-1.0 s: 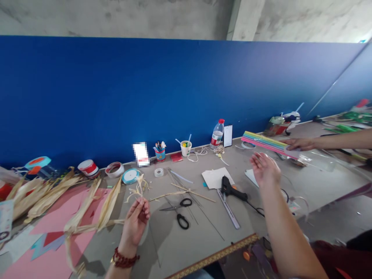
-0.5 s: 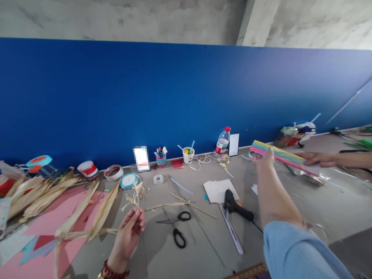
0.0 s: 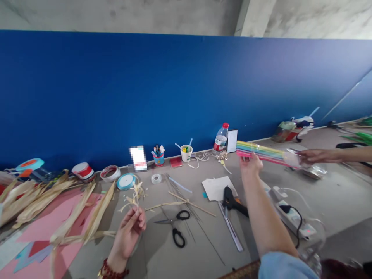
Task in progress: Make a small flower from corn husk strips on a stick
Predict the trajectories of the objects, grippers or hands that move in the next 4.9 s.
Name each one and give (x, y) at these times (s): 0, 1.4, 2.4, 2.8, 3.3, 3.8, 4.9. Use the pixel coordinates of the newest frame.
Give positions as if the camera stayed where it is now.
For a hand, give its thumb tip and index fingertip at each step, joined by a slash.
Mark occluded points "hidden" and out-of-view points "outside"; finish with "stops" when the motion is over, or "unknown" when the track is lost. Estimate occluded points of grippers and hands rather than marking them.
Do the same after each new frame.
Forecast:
corn husk flower on a thin stick: (136, 197) (170, 185) (154, 204) (152, 203) (148, 200) (146, 201) (148, 203)
clear pack of rainbow-colored strips: (266, 153) (215, 180) (241, 188) (243, 181) (242, 169) (241, 169) (247, 168)
left hand: (140, 212)/(138, 213) (171, 198)/(171, 204) (156, 221)/(154, 224) (154, 217)/(153, 220) (152, 215)/(151, 217) (149, 215)/(149, 219) (150, 218)/(149, 220)
right hand: (250, 152)/(253, 151) (213, 196)/(212, 188) (245, 204)/(249, 193) (246, 201)/(244, 191) (239, 186)/(239, 182) (241, 186)/(238, 183) (243, 184)/(238, 181)

